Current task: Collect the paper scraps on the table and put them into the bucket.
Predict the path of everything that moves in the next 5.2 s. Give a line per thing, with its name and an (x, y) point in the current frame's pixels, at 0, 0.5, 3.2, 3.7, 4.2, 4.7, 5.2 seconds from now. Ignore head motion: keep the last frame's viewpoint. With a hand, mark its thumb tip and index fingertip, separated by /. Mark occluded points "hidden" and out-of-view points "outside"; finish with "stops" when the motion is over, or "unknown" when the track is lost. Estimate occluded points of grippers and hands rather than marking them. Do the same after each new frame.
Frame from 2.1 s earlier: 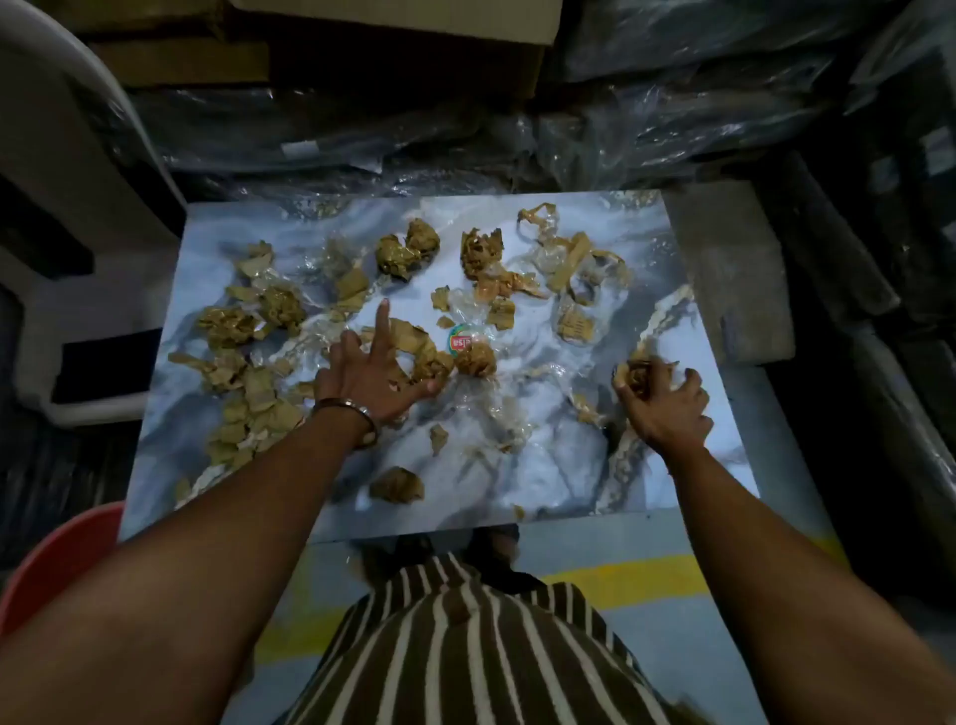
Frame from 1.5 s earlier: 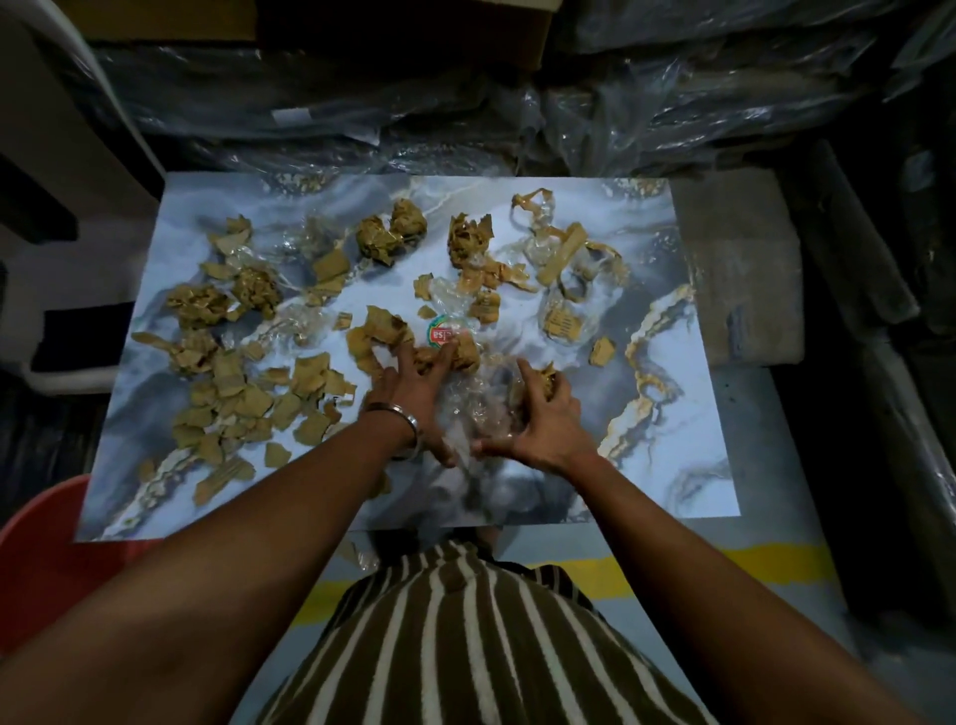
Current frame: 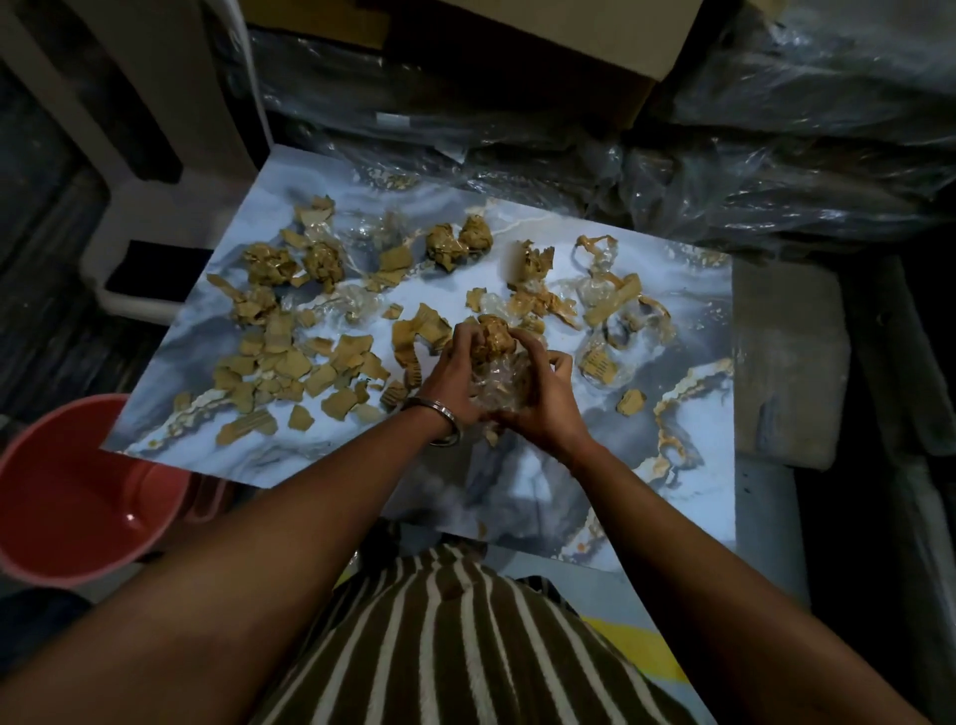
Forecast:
wad of clear plastic and brown paper: (497, 363) (372, 351) hidden hidden hidden hidden hidden
bunch of brown tape strips and plastic: (583, 302) (583, 302) (583, 302) (583, 302) (583, 302) (567, 296) (559, 337)
bunch of crumpled brown paper balls: (457, 242) (457, 242) (457, 242) (457, 242) (457, 242) (463, 238) (499, 280)
left hand: (507, 408)/(482, 341) (387, 390)/(342, 329) (127, 335)/outside (405, 327)/(349, 226) (496, 327)/(485, 207) (524, 316)/(531, 228) (522, 359)/(551, 288)
right hand: (479, 415)/(515, 332) (362, 406)/(375, 313) (142, 332)/(137, 265) (532, 356)/(583, 316) (615, 386)/(694, 372) (591, 310)/(645, 265) (567, 369)/(590, 318)

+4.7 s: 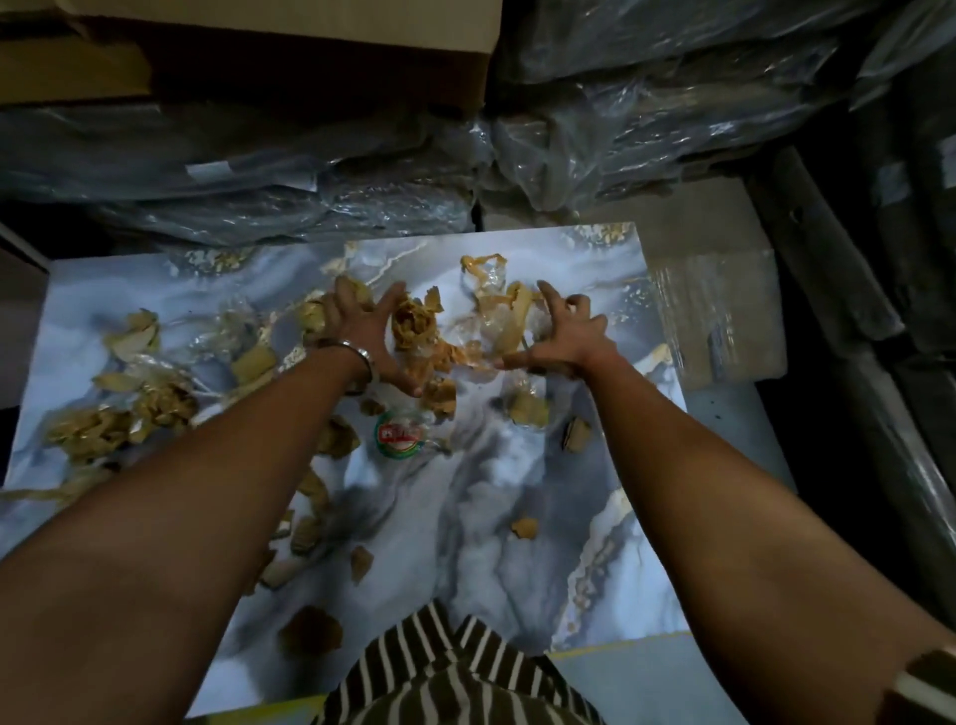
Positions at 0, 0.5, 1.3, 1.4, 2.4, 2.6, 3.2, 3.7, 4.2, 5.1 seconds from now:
bunch of brown tape strips and plastic: (471, 336) (477, 386) (499, 405) (504, 408) (359, 396) (187, 481) outside outside outside hidden
bunch of crumpled brown paper balls: (329, 308) (388, 342) (378, 347) stops
left hand: (423, 393)/(399, 281) (441, 436)/(446, 342) (497, 461)/(505, 378) (497, 460)/(508, 383) (355, 454)/(333, 359) (175, 556)/(125, 443) outside outside outside outside
right hand: (498, 361)/(544, 279) (493, 435)/(501, 363) (485, 467)/(503, 380) (491, 457)/(505, 388) (337, 469)/(341, 369) (175, 569)/(147, 457) outside outside (23, 721)/outside outside

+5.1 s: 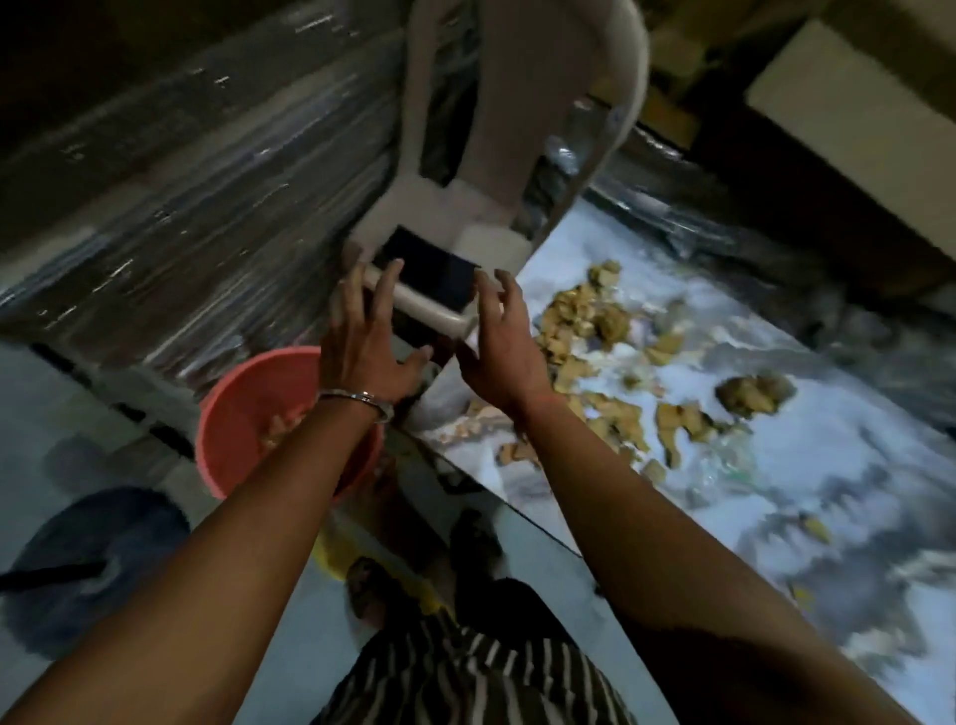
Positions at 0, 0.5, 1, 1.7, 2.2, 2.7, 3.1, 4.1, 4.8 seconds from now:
bunch of crumpled brown paper balls: (753, 395) (753, 395) (753, 395) (753, 395) (737, 397) (756, 487) (765, 487) (753, 482) (699, 442)
left hand: (427, 353)/(392, 262) (651, 427)/(670, 355) (701, 566)/(693, 490) (731, 502)/(722, 435) (761, 423)/(734, 350) (741, 534)/(751, 434) (686, 567)/(725, 446) (738, 499)/(745, 451) (678, 469)/(693, 406)
right hand: (454, 347)/(481, 276) (729, 450)/(795, 405) (831, 559)/(867, 553) (763, 458)/(790, 432) (764, 368)/(744, 366) (807, 470)/(781, 457) (776, 577)/(819, 473) (732, 504)/(746, 455) (681, 469)/(693, 418)

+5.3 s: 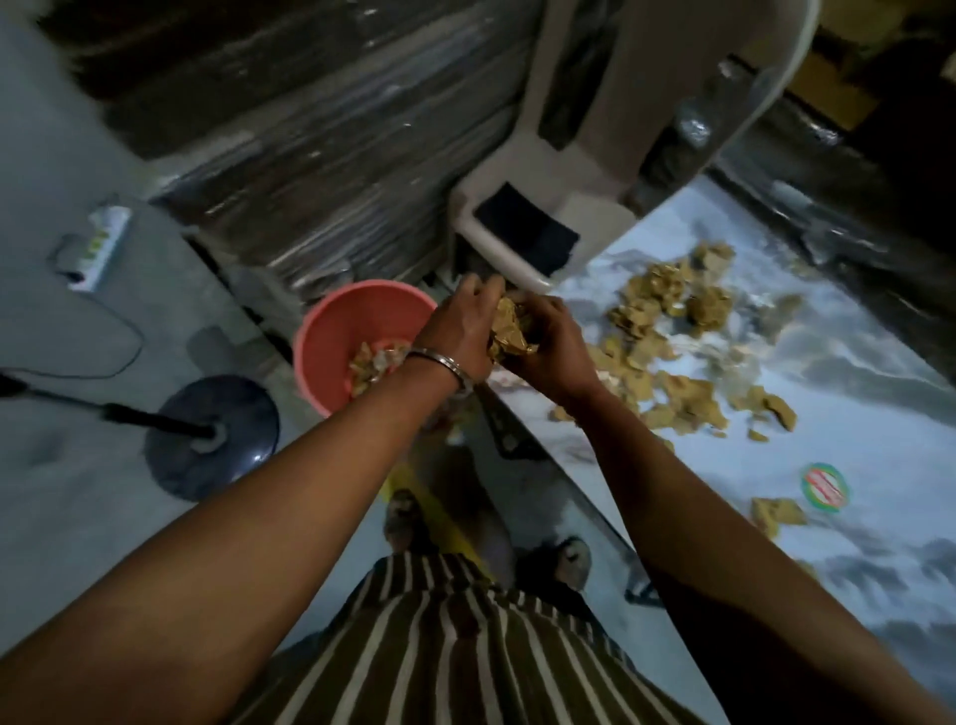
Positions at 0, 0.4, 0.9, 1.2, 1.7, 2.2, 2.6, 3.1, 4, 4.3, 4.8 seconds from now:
bunch of crumpled brown paper balls: (508, 329) (374, 310) (363, 343) (368, 352) hidden hidden hidden hidden hidden hidden hidden
pile of flat torn cardboard scraps: (657, 396) (657, 396) (657, 396) (657, 396) (657, 396) (657, 396) (657, 396) (683, 416) (682, 443) stops
left hand: (485, 354)/(499, 289) (371, 349)/(353, 274) (361, 370)/(345, 327) (362, 383)/(341, 325) (387, 349)/(354, 277) (537, 416)/(510, 307) (644, 456)/(590, 355) (694, 446)/(658, 375) (646, 474)/(672, 372) (628, 485)/(675, 365) (649, 494)/(695, 379)
right hand: (486, 354)/(505, 302) (364, 329)/(374, 289) (374, 358)/(371, 317) (384, 358)/(378, 313) (394, 344)/(409, 294) (656, 437)/(705, 410) (791, 547)/(832, 576) (702, 433)/(736, 415) (702, 448)/(731, 407) (688, 539)/(767, 455) (645, 492)/(736, 402)

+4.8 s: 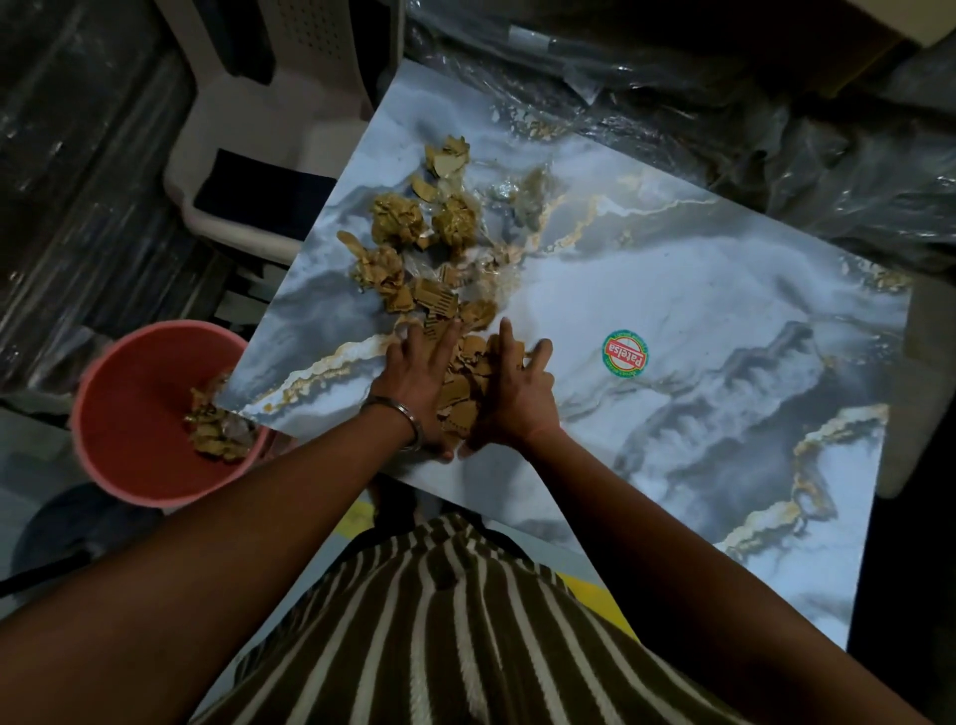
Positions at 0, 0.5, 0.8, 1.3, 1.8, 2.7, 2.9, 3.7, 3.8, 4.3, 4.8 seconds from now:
pile of flat torn cardboard scraps: (466, 392) (470, 379) (468, 372) (474, 359) (453, 339) (65, 434) (74, 427) (173, 425) (166, 424) hidden hidden
left hand: (456, 456)/(453, 319) (468, 406)/(466, 335) (469, 392)/(460, 336) (464, 378)/(462, 334) (437, 359)/(437, 309) (92, 467)/(47, 412) (95, 451)/(40, 402) (167, 442)/(105, 410) (158, 444)/(93, 407) (141, 435)/(28, 370) (293, 436)/(218, 339)
right hand: (452, 456)/(509, 320) (454, 398)/(467, 336) (451, 395)/(461, 337) (456, 379)/(462, 331) (443, 360)/(438, 316) (53, 477)/(29, 419) (78, 457)/(51, 405) (179, 443)/(156, 393) (170, 440)/(136, 394) (130, 395)/(118, 344) (415, 431)/(483, 373)

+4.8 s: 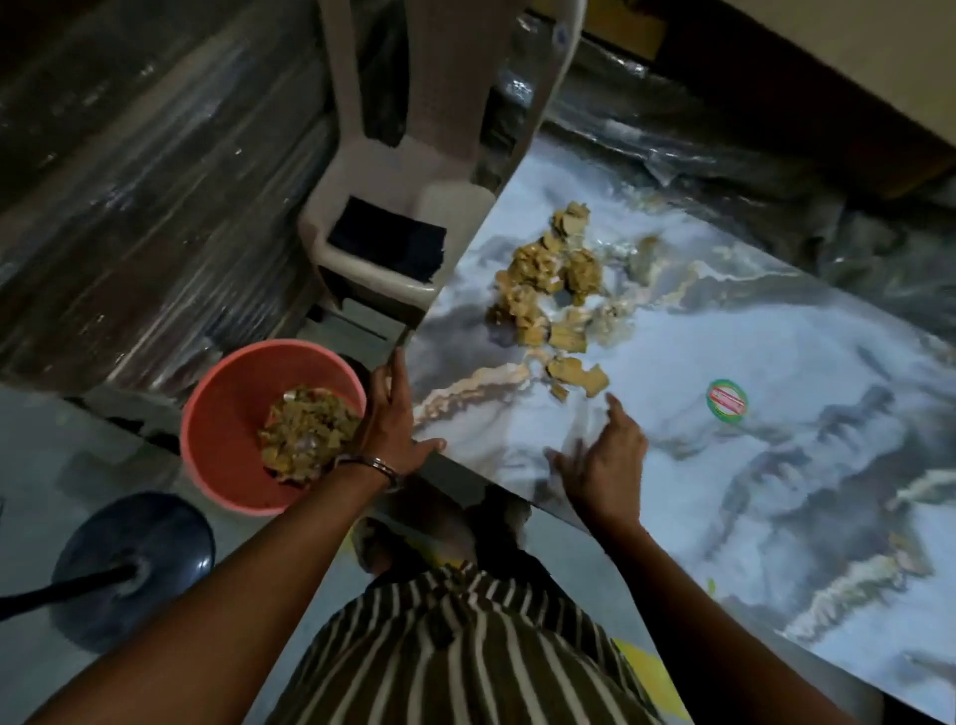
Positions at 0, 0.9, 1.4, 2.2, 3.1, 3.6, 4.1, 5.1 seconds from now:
bunch of crumpled paper, cardboard and plastic: (550, 292) (554, 295) (551, 294) (569, 316) (581, 329) (608, 319) (562, 330) (263, 413)
left hand: (445, 445)/(394, 351) (565, 361)/(517, 273) (548, 336)/(522, 211) (559, 366)/(554, 246) (592, 356)/(595, 286) (626, 345)/(624, 273) (582, 360)/(574, 281) (263, 448)/(220, 383)
right hand: (550, 452)/(616, 404) (572, 351)/(650, 324) (619, 234)/(652, 208) (628, 339)/(661, 260) (584, 354)/(604, 294) (617, 350)/(635, 285) (572, 365)/(588, 290) (238, 456)/(246, 372)

